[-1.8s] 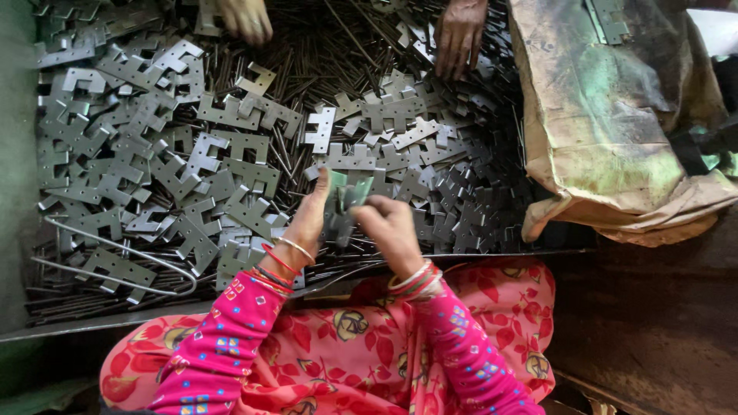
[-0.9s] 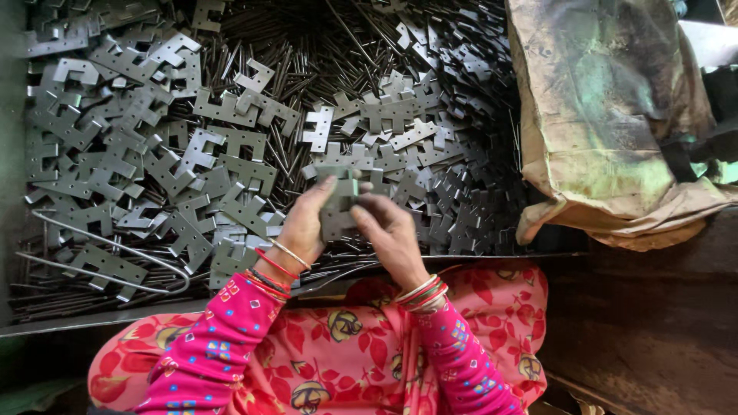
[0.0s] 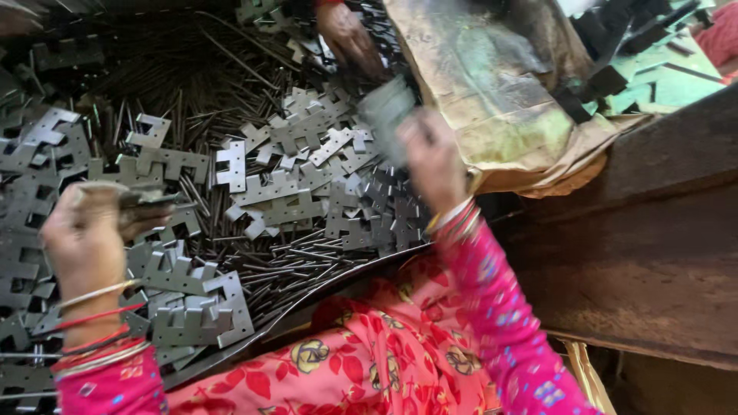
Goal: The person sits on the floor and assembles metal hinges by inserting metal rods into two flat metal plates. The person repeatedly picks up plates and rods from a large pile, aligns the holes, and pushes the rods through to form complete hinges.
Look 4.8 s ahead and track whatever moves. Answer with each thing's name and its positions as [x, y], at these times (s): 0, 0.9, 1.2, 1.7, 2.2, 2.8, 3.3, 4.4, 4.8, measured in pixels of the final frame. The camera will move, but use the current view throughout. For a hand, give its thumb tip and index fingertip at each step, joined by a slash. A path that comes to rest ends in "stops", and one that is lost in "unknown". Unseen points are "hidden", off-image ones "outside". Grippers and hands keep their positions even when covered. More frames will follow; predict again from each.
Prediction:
notched metal hinge plate: [385, 119] [476, 72] [476, 72] [476, 72] [476, 72] hidden hidden hidden hidden
notched metal hinge plate: [391, 116] [478, 73] [478, 73] [478, 73] [478, 73] hidden hidden hidden hidden
notched metal hinge plate: [136, 198] [203, 222] [274, 245] [218, 212] [232, 244] [272, 228] [466, 64] [477, 77] [477, 77]
notched metal hinge plate: hidden hidden hidden [316, 183] [238, 245] [276, 227] [470, 63] [479, 77] [479, 77]
notched metal hinge plate: [228, 308] [228, 308] [228, 308] [228, 308] [228, 308] [228, 308] [228, 308] [236, 236] [266, 255]
left hand: [107, 186]/[119, 193] [212, 217]/[224, 223] [260, 263]/[259, 255] [231, 217]/[246, 216] [213, 215]/[247, 212] [216, 251]/[201, 247] [249, 277]/[221, 261] [242, 249]/[234, 238] [255, 267]/[261, 259]
right hand: [411, 134]/[410, 134] [272, 194]/[272, 186] [272, 178]/[280, 177] [326, 186]/[332, 190] [248, 251]/[254, 239] [287, 232]/[283, 229] [473, 66]/[477, 64] [273, 229]/[271, 187] [299, 185]/[308, 179]

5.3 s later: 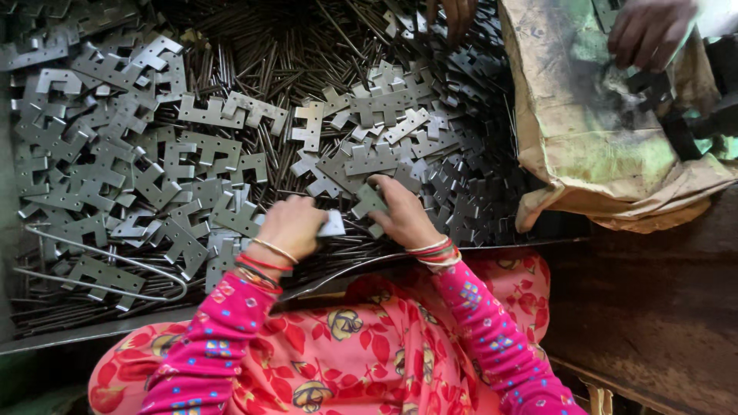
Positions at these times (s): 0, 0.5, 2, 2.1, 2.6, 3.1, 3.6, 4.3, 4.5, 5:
notched metal hinge plate: [325, 222] [243, 167] [450, 127] [542, 92] [593, 80] [593, 80] [593, 80] hidden hidden hidden
notched metal hinge plate: [371, 207] [383, 206] [455, 128] [547, 92] [591, 81] [591, 81] [591, 81] hidden hidden hidden
notched metal hinge plate: hidden hidden [254, 168] [259, 163] [248, 183] [248, 164] [376, 232] [317, 212] [319, 204] [352, 198]
notched metal hinge plate: hidden hidden hidden hidden hidden [362, 159] [399, 157] [326, 210] [326, 204] [357, 198]
thin metal rod: hidden [278, 196] hidden hidden hidden [580, 80] [580, 80] hidden hidden hidden
left hand: [312, 236]/[318, 227] [256, 150]/[276, 160] [256, 174]/[241, 177] [225, 157]/[232, 161] [238, 148]/[249, 147] [265, 155]/[283, 168] [363, 233]/[368, 227] [299, 174]/[335, 178] [307, 175]/[340, 179] [265, 224]/[264, 203]
right hand: [369, 214]/[372, 180] [381, 191]/[388, 175] [465, 149]/[466, 145] [550, 104]/[554, 94] [519, 110]/[541, 100] [374, 167]/[371, 156] [411, 154]/[406, 159] [345, 190]/[349, 178] [351, 205]/[350, 194] [368, 206]/[364, 203]

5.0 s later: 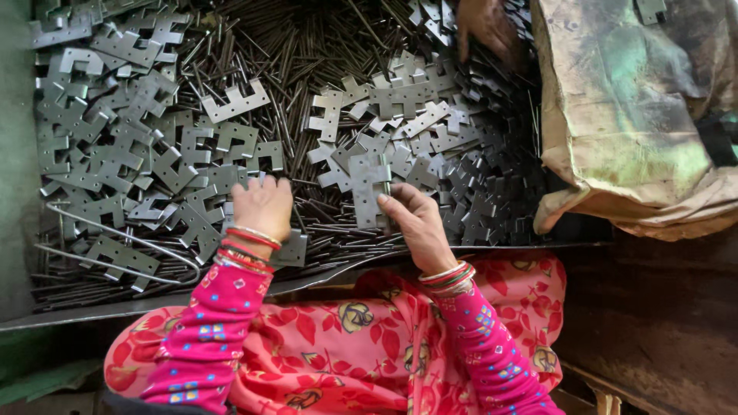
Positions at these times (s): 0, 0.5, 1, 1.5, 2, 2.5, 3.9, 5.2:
notched metal hinge plate: [368, 190] [545, 110] [650, 87] [650, 87] [650, 87] [650, 87] hidden hidden
notched metal hinge plate: [372, 190] [550, 111] [653, 88] [653, 88] [653, 88] [653, 88] hidden hidden
notched metal hinge plate: hidden [309, 168] [240, 157] [345, 184] [337, 192] [336, 187] [549, 109] [661, 104]
notched metal hinge plate: hidden hidden hidden [417, 173] [421, 191] [413, 183] [554, 109] [665, 105]
notched metal hinge plate: hidden hidden hidden hidden hidden hidden [294, 252] [343, 196]
left hand: [279, 213]/[279, 191] [283, 162]/[283, 157] [227, 107]/[267, 119] [346, 192]/[341, 193] [333, 207]/[327, 197] [334, 197]/[329, 186] [306, 246]/[300, 226] [345, 214]/[334, 203]
right hand: [383, 199]/[379, 196] [566, 126]/[567, 126] [612, 82]/[635, 76] [402, 184]/[428, 171] [412, 202]/[423, 193] [408, 194]/[416, 188] [561, 122]/[572, 117] [432, 176]/[441, 174]

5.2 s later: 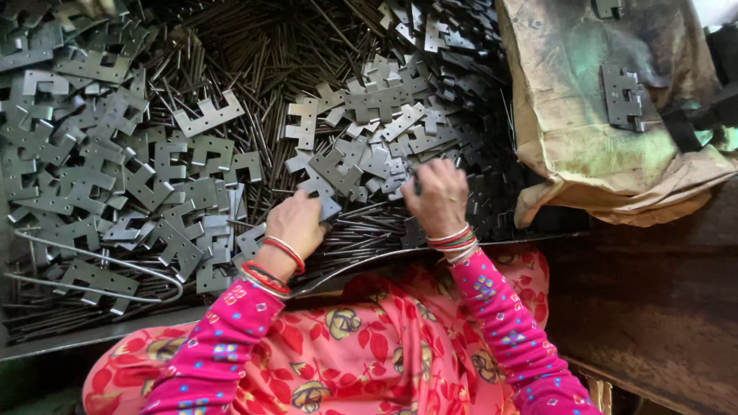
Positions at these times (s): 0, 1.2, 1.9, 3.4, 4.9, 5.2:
notched metal hinge plate: [324, 204] [335, 201] [510, 108] hidden hidden hidden
notched metal hinge plate: [417, 184] [342, 201] [515, 108] hidden hidden hidden
notched metal hinge plate: hidden hidden hidden [273, 168] [309, 175] [289, 189]
notched metal hinge plate: hidden hidden hidden [404, 184] [398, 180] [370, 179]
left hand: [328, 222]/[315, 211] [307, 198]/[309, 197] [270, 244]/[282, 222] [266, 174]/[265, 161] [312, 181]/[308, 176] [296, 172]/[312, 166]
right hand: [410, 179]/[419, 176] [350, 215]/[343, 208] [532, 121]/[533, 120] [413, 193]/[418, 191] [414, 191]/[412, 187] [381, 191]/[379, 185]

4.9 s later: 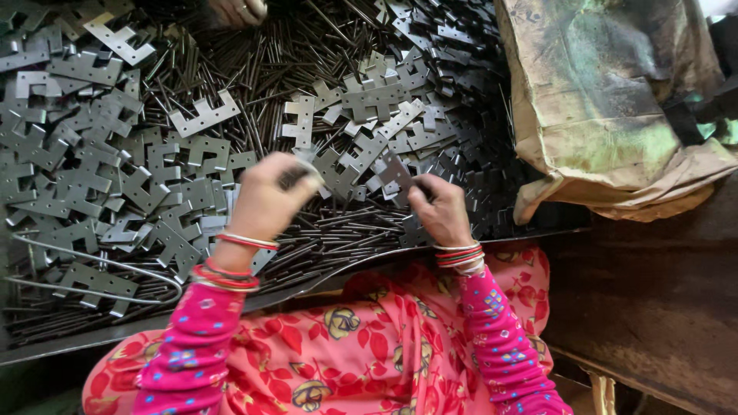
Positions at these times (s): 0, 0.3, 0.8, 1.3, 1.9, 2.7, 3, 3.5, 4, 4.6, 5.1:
notched metal hinge plate: [307, 173] [287, 187] [328, 203] [369, 182] [598, 88] hidden hidden hidden hidden hidden hidden
notched metal hinge plate: [398, 178] [369, 176] [335, 205] [373, 181] [602, 90] hidden hidden hidden hidden hidden hidden
notched metal hinge plate: hidden hidden hidden hidden [201, 134] [282, 164] [332, 213] [237, 171] [302, 204] [333, 207] [354, 202]
notched metal hinge plate: hidden hidden hidden hidden hidden hidden [403, 165] [392, 194] [310, 204] [337, 206] [359, 202]
thin metal rod: hidden hidden hidden hidden hidden hidden hidden [263, 174] [324, 211] [352, 196] [368, 189]
left hand: [311, 179]/[306, 174] [294, 170]/[311, 163] [331, 182]/[349, 181] [238, 178]/[237, 169] [151, 111]/[166, 114] [297, 166]/[290, 175] [323, 227]/[317, 218] [265, 157]/[273, 153] [301, 181]/[329, 181] [239, 164]/[210, 154] [209, 180]/[209, 160]
right hand: [413, 189]/[411, 185] [380, 189]/[378, 183] [341, 217]/[339, 203] [384, 194]/[385, 185] [612, 84]/[643, 78] [344, 176]/[356, 168] [394, 173]/[401, 167] [395, 179]/[403, 160] [340, 179]/[344, 160] [349, 214]/[344, 203] [370, 206]/[367, 196]

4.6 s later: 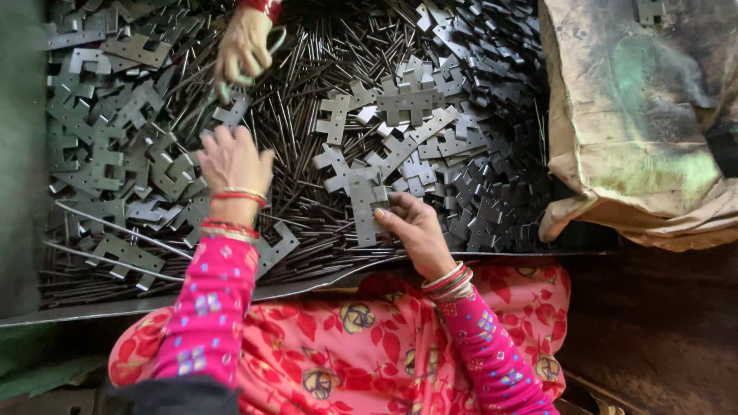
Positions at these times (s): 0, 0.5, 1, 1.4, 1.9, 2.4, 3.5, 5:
notched metal hinge plate: [366, 205] [388, 202] [681, 110] [676, 108] hidden hidden hidden hidden
notched metal hinge plate: [370, 205] [393, 203] [687, 112] [678, 110] hidden hidden hidden hidden
notched metal hinge plate: hidden hidden hidden [293, 165] [347, 190] [274, 90] [356, 195] [656, 95]
notched metal hinge plate: hidden hidden hidden hidden [389, 155] [445, 187] [364, 195] [658, 96]
thin metal rod: [384, 196] [401, 191] hidden hidden hidden hidden hidden hidden
left hand: [276, 155]/[250, 142] [245, 168]/[247, 148] [254, 159]/[231, 141] [292, 169]/[277, 147] [329, 192]/[316, 160] [267, 124]/[266, 94] [360, 168]/[382, 176] [219, 108]/[223, 105]
right hand: [380, 214]/[375, 202] [401, 208]/[399, 198] [702, 108]/[711, 109] [522, 145]/[534, 138] [396, 167]/[388, 159] [472, 173]/[454, 176] [408, 189]/[414, 174] [658, 101]/[695, 95]

